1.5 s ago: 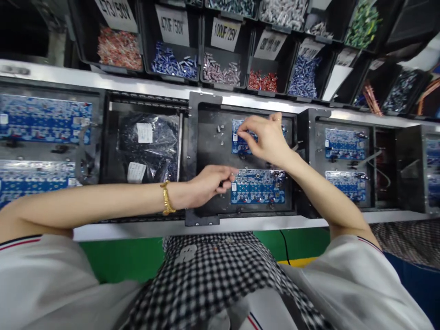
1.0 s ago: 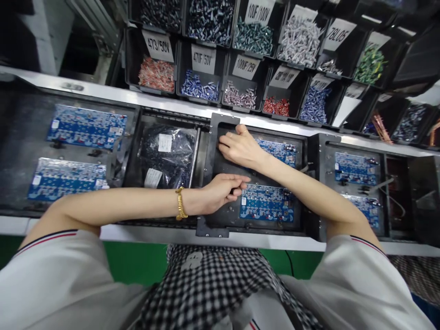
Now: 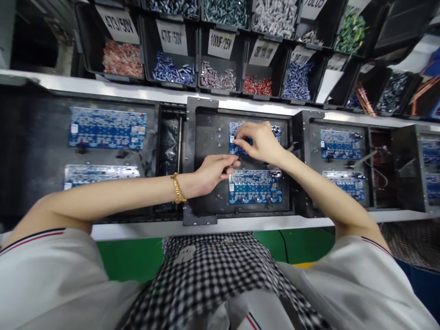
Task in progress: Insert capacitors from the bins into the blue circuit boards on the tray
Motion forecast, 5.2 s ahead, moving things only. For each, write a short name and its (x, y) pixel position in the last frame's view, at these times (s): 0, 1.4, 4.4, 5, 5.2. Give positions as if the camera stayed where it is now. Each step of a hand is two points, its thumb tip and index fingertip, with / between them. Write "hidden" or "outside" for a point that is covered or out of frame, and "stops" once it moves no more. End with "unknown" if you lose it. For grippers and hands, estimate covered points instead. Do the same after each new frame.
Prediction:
handful of small dark capacitors: (225, 170) (222, 168) (16, 133) (121, 166) (123, 163)
small dark capacitor: hidden hidden hidden (129, 158) (135, 149)
left hand: (233, 158)/(237, 160) (229, 153)/(233, 160) (39, 117)/(34, 132) (132, 152)/(138, 163) (136, 142)/(133, 159)
right hand: (236, 140)/(238, 144) (231, 151)/(234, 154) (219, 197)/(230, 198) (179, 153)/(173, 130) (138, 151)/(145, 151)

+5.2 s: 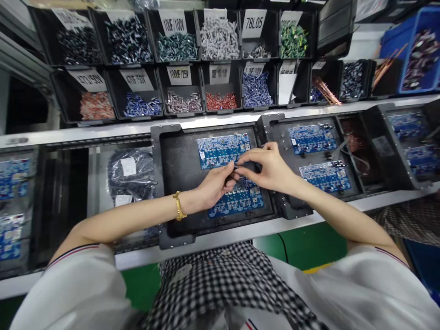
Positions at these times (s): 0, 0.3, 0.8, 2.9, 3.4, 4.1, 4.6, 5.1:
handful of small dark capacitors: (230, 179) (221, 157) hidden hidden hidden hidden hidden hidden
small dark capacitor: (236, 166) (246, 135) (244, 136) hidden hidden hidden hidden hidden
left hand: (238, 160)/(239, 174) (228, 153)/(235, 150) (224, 159)/(231, 156) unknown
right hand: (241, 166)/(240, 166) (246, 136)/(248, 140) (245, 136)/(250, 139) (211, 198)/(214, 197) (210, 207)/(213, 206) (205, 176)/(209, 176) (210, 139)/(211, 141) (208, 137)/(209, 140)

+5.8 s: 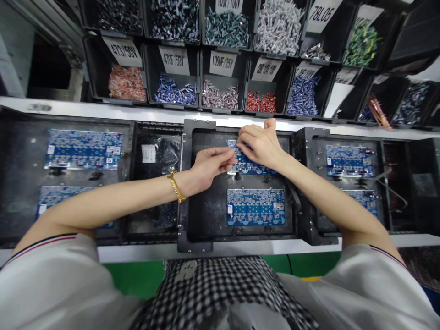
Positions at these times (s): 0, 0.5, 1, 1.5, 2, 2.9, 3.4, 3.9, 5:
left hand: (233, 152)/(234, 153) (211, 138)/(210, 138) (266, 93)/(273, 83) (279, 74)/(282, 77) (286, 78)/(293, 83) (262, 231)/(268, 238) (264, 224)/(270, 233) (269, 213)/(271, 220) (255, 200)/(260, 205)
right hand: (239, 142)/(240, 144) (247, 168)/(248, 172) (241, 191)/(240, 194) (241, 191)/(240, 194) (243, 194)/(243, 193) (277, 222)/(273, 223) (278, 221)/(275, 222) (276, 221)/(274, 222) (261, 221)/(258, 222)

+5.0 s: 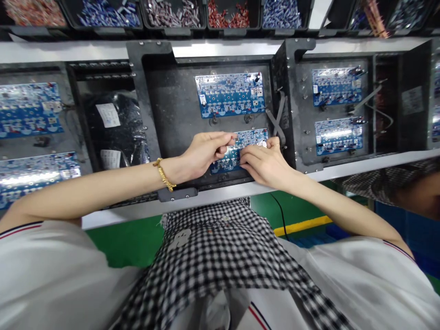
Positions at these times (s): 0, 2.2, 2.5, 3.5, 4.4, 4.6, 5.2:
small bunch of blue and dark capacitors: hidden hidden hidden (206, 141) (231, 153) (235, 157) hidden
left hand: (232, 137)/(238, 140) outside (216, 109)/(225, 125) (208, 134)/(217, 134) (241, 142)/(248, 146) (244, 145)/(250, 148) (244, 147)/(252, 152)
right hand: (243, 161)/(242, 165) (227, 167)/(226, 170) (226, 154)/(234, 155) (225, 162)/(228, 164) (253, 139)/(253, 138) (271, 134)/(271, 133) (268, 135)/(268, 135)

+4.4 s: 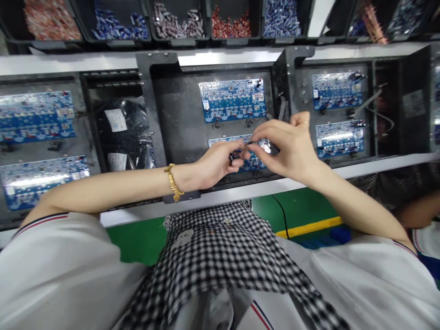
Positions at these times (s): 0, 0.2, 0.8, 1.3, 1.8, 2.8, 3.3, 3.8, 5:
small bunch of blue and dark capacitors: (234, 157) (238, 161) hidden hidden (232, 165) (227, 162) hidden hidden (211, 124)
left hand: (243, 146)/(250, 150) (246, 149)/(252, 151) (247, 150)/(254, 155) (244, 148)/(251, 155) (240, 152)/(246, 158) (235, 148)/(240, 160) (247, 149)/(253, 153) (245, 147)/(247, 156) (216, 116)/(220, 125)
right hand: (255, 143)/(255, 142) (272, 137)/(273, 137) (270, 139)/(270, 139) (269, 137)/(265, 138) (251, 154)/(250, 155) (241, 164)/(244, 160) (264, 159)/(260, 161) (262, 159)/(261, 164) (217, 110)/(220, 115)

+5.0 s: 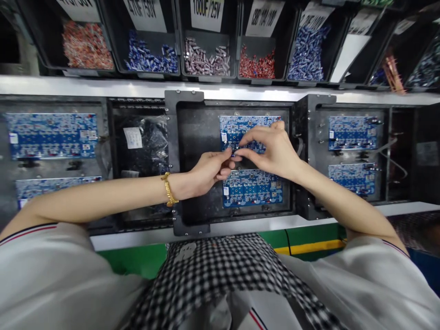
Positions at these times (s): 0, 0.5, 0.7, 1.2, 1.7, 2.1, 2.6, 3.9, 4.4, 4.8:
small blue capacitor: (234, 154) (253, 145) (252, 145) (251, 148) hidden hidden hidden hidden hidden hidden
small blue capacitor: hidden hidden hidden (245, 114) (275, 130) (269, 144) (267, 146) hidden hidden hidden
small brown capacitor: hidden hidden hidden hidden hidden hidden outside (268, 118) (270, 121) (276, 121)
left hand: (234, 152)/(239, 164) (186, 58)/(207, 100) (160, 38)/(168, 39) (245, 105)/(245, 118) (252, 81)/(251, 97) (228, 54)/(224, 56) outside/(252, 4) (266, 131)/(272, 136) (261, 118)/(270, 138) (264, 141)/(271, 141)
right hand: (237, 149)/(238, 151) (259, 141)/(253, 145) (259, 141)/(252, 147) (260, 143)/(251, 151) (274, 133)/(272, 136) (271, 141)/(271, 145) (268, 144)/(269, 147) (271, 115)/(270, 120) (268, 116)/(271, 121) (280, 121)/(276, 123)

